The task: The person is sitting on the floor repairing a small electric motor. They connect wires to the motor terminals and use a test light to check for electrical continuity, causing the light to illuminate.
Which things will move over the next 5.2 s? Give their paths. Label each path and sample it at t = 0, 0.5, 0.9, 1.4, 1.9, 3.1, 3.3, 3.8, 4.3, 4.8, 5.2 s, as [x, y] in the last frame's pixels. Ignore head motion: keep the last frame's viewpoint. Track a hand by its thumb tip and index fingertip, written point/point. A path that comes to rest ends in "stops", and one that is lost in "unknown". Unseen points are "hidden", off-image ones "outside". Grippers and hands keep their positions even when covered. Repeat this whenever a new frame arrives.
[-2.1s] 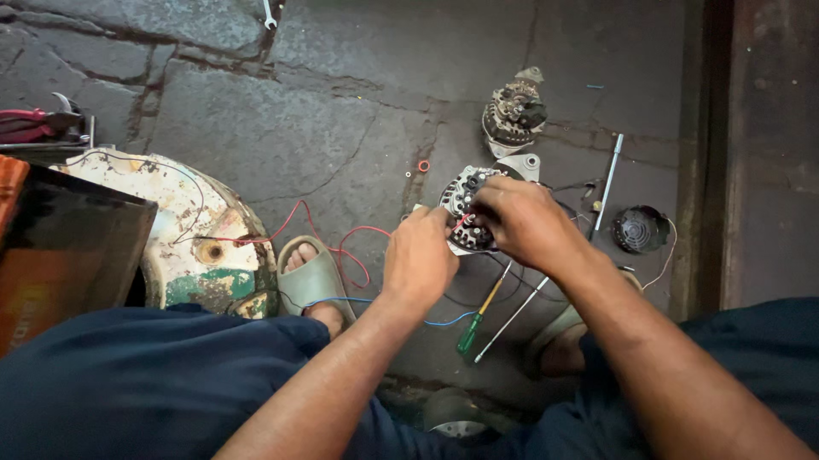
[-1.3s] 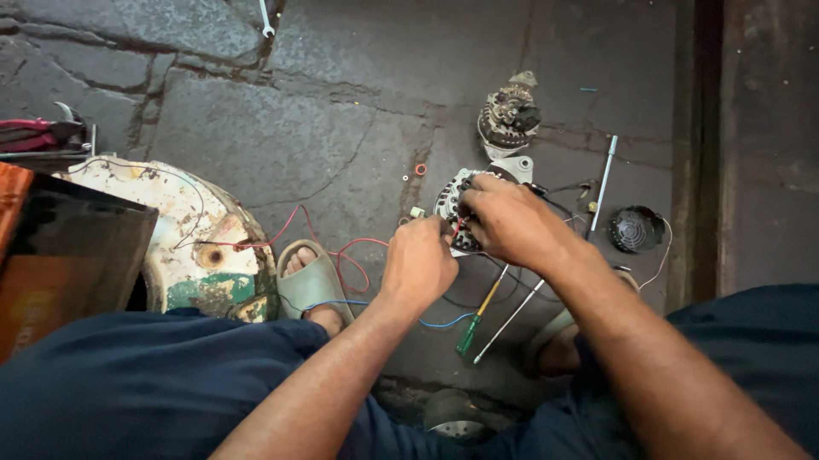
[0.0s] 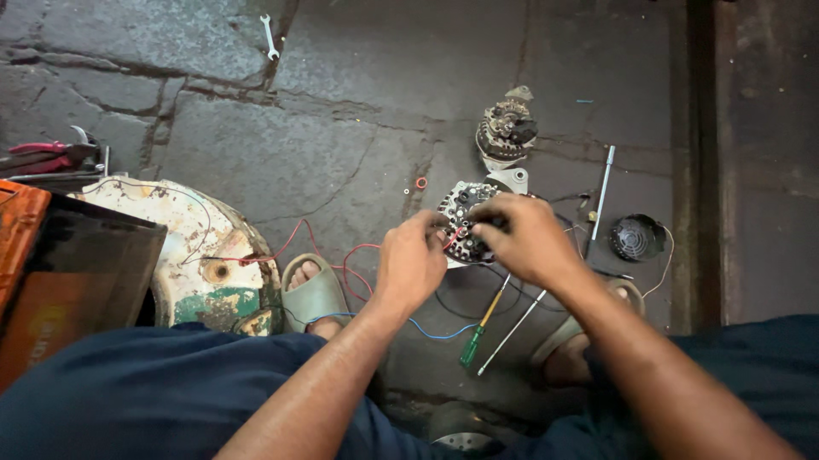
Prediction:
left hand: [437, 233]/[444, 219] [434, 233]/[429, 206] [460, 238]/[451, 215] [459, 237]/[454, 228] stops
right hand: [474, 229]/[470, 212] [449, 244]/[443, 227] [499, 188]/[496, 188] [476, 227]/[476, 216] [470, 237]/[464, 224] [467, 238]/[467, 221] [470, 236]/[461, 223] [469, 244]/[476, 232] [494, 236]/[484, 229] [491, 231]/[474, 219] [493, 239]/[481, 224]

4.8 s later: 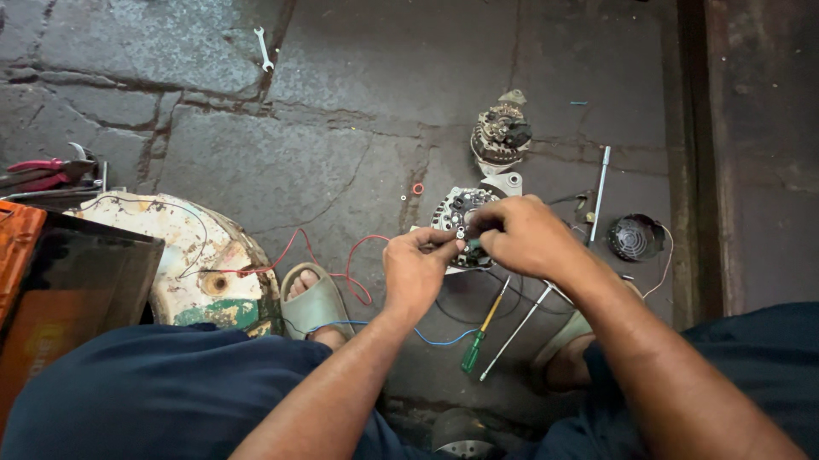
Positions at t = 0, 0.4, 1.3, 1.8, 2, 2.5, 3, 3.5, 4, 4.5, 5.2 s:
right hand: [486, 235]/[468, 223] [488, 243]/[476, 228] [489, 247]/[477, 232] [488, 237]/[480, 220] [461, 241]/[463, 225] [457, 239]/[465, 227] [455, 238]/[468, 229] [454, 236]/[470, 238] [455, 237]/[468, 242] [458, 244]/[467, 241] [456, 246]/[468, 242]

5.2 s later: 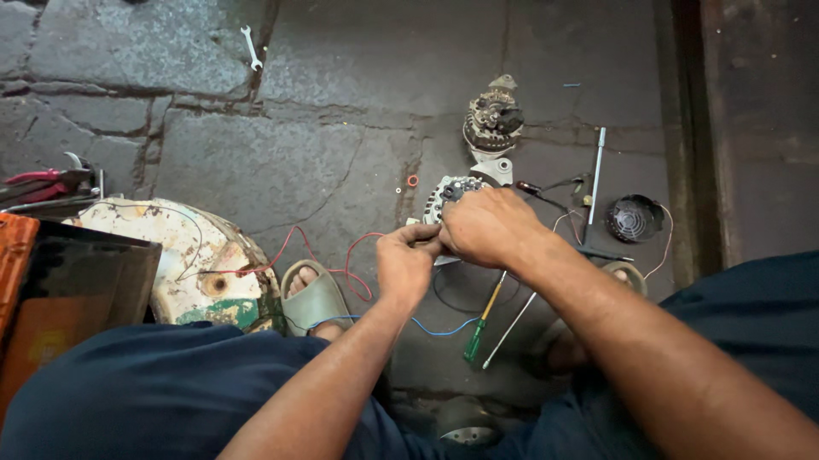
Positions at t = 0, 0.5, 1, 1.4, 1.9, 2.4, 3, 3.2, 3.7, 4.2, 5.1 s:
red wire: [348, 254] [350, 252] [353, 254] [355, 254] [354, 252] [351, 248] [359, 237] stops
blue wire: [433, 333] [433, 333] [433, 333] [433, 333] [433, 333] [433, 333] [433, 333] [433, 333] [433, 333] [433, 333] [445, 320]
green-handled screwdriver: [481, 322] [481, 322] [481, 322] [481, 322] [481, 322] [481, 322] [481, 322] [481, 322] [476, 319] [470, 352] [492, 358]
left hand: [442, 238]/[442, 229] [447, 234]/[444, 228] [441, 241]/[442, 229] [444, 239]/[444, 231] [453, 234]/[448, 230] [448, 233]/[438, 224] [412, 220]/[408, 205] [387, 211]/[386, 185] [401, 205]/[372, 195] [413, 200]/[374, 198] [433, 277]/[403, 275]
right hand: [451, 233]/[463, 229] [452, 235]/[460, 220] [452, 240]/[475, 230] [463, 234]/[475, 230] [452, 240]/[476, 226] [499, 198]/[520, 199] [584, 221]/[583, 216] [546, 260]/[553, 265] [473, 302]/[486, 308] [473, 335]/[472, 347] [470, 302]/[473, 312]

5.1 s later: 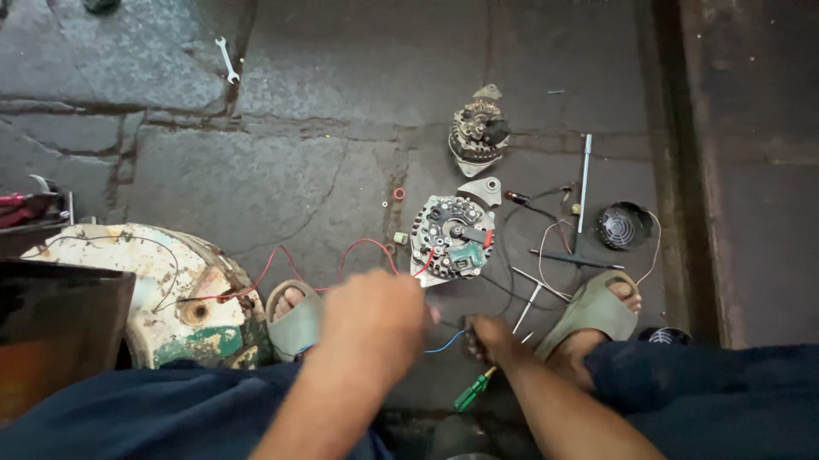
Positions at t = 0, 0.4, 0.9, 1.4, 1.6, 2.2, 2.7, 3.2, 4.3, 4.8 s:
blue wire: [442, 348] [456, 338] [361, 315] [374, 270] [375, 265] [371, 261] [347, 314] [315, 381] stops
test light with black lead: [517, 198] [517, 198] [517, 198] [522, 196] [521, 198] [510, 203] [513, 208] [519, 250] [516, 229] [516, 229]
left hand: [431, 319]/[399, 316] [452, 347]/[451, 342] [432, 289]/[422, 292] [427, 289]/[420, 291] [427, 294]/[418, 301] [423, 295]/[416, 290] [422, 289]/[416, 298] [423, 285]/[405, 294] [423, 290]/[415, 292] [425, 288]/[414, 291]
right hand: [466, 321]/[469, 332] [465, 322]/[467, 336] [533, 270]/[535, 287] [549, 194]/[559, 208] [559, 183]/[563, 194] [535, 168]/[532, 171] [585, 126]/[576, 131] [607, 256]/[628, 206] [453, 307]/[459, 247] [431, 308]/[470, 243]

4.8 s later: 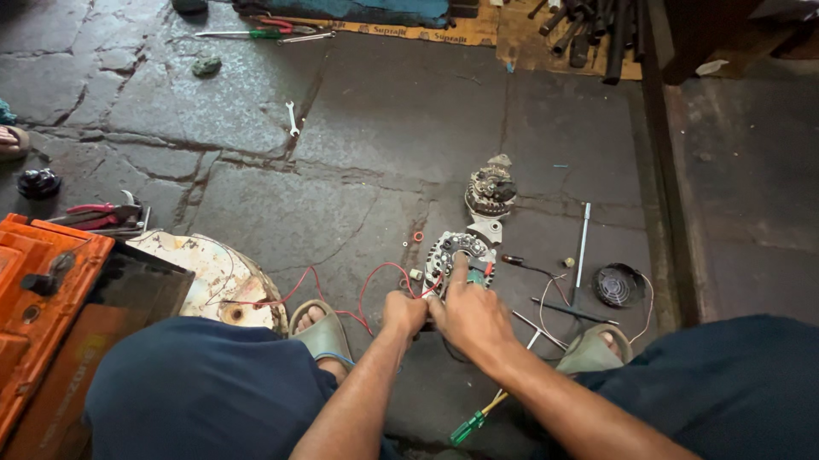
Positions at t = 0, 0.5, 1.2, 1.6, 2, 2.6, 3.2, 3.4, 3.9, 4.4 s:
blue wire: [333, 356] [337, 356] [335, 355] [337, 358] [338, 353] [344, 342] [341, 352] [339, 355] [336, 360] hidden
test light with black lead: [513, 261] [513, 261] [513, 261] [513, 261] [513, 261] [513, 249] [658, 121] [709, 126] outside outside
left hand: [428, 301]/[418, 306] [428, 300]/[422, 306] [430, 301]/[419, 304] [429, 299]/[420, 306] [424, 305]/[416, 311] [422, 302]/[410, 307] [433, 285]/[419, 295] [427, 288]/[414, 290] [427, 293]/[414, 304] [414, 296]/[413, 303]
right hand: [431, 300]/[467, 251] [442, 299]/[464, 266] [429, 306]/[469, 255] [547, 250]/[575, 250] [546, 322]/[558, 327] [541, 275]/[548, 270] [657, 183]/[669, 172] [683, 190]/[696, 177] outside outside

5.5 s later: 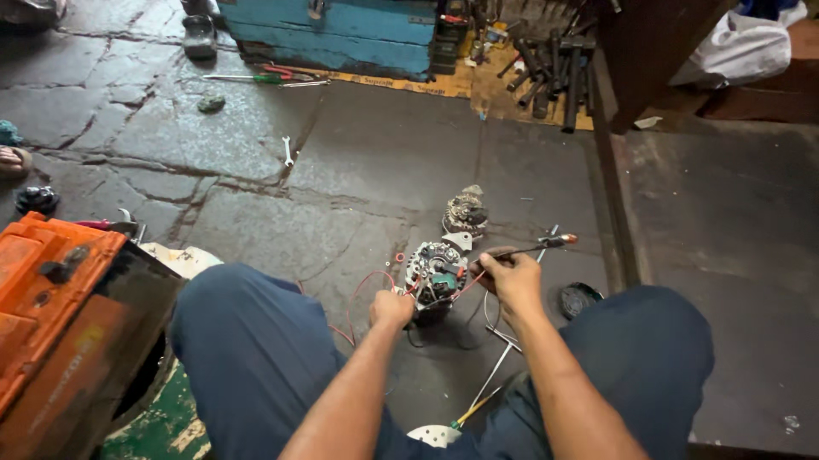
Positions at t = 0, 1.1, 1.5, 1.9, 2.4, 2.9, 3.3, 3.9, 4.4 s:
silver alternator with green regulator: [436, 272] [440, 280] [445, 281] [440, 289] [440, 289] [442, 292] [436, 298] [433, 293] [437, 283]
blue wire: hidden [341, 361] [355, 320] [354, 307] [353, 307] [354, 310] [348, 352] hidden hidden
test light with black lead: [555, 241] hidden hidden hidden hidden hidden [403, 420] [437, 334] [517, 235]
left hand: [408, 295]/[397, 302] [407, 306]/[398, 313] [416, 297]/[405, 309] [407, 299]/[405, 301] [404, 301]/[405, 303] [405, 304]/[405, 307] [406, 317]/[396, 328] [405, 316]/[400, 320] [407, 307]/[404, 310]
right hand: [487, 258]/[488, 256] outside outside outside [453, 455]/outside outside [454, 459]/outside [489, 355]/[480, 356] [466, 271]/[473, 261]

